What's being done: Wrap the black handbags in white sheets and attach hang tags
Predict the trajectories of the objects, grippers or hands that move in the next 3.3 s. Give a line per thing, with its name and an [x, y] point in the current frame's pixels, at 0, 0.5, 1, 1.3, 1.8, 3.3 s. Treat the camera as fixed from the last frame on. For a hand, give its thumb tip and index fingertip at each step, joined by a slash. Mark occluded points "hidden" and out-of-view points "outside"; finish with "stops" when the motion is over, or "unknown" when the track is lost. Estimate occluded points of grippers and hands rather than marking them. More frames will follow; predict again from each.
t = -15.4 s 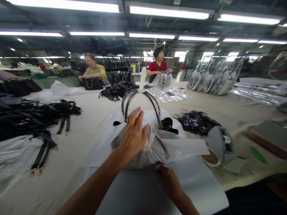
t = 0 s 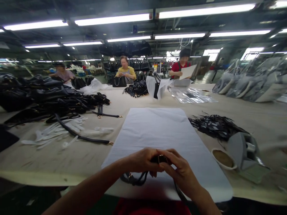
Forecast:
black shoulder strap with gold buckle: [159, 160] [160, 168] [160, 167] [162, 169] [164, 168] [164, 159]
left hand: [167, 170]/[166, 166] [160, 173]/[154, 170] [162, 166]/[161, 171] [163, 167]/[161, 173] [172, 178]/[171, 172] [135, 160]/[132, 165]
right hand: [162, 164]/[157, 152] [167, 172]/[166, 165] [165, 171]/[164, 165] [167, 172]/[165, 167] [170, 168]/[165, 165] [180, 153]/[179, 156]

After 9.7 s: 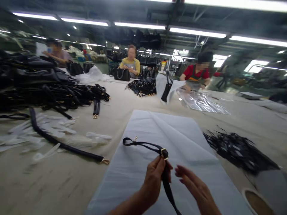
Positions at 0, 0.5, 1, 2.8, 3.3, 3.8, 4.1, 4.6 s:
black shoulder strap with gold buckle: [162, 153] outside outside hidden hidden outside outside outside
left hand: [164, 158]/[169, 163] outside/[186, 206] outside unknown
right hand: [180, 178]/[174, 170] outside outside unknown

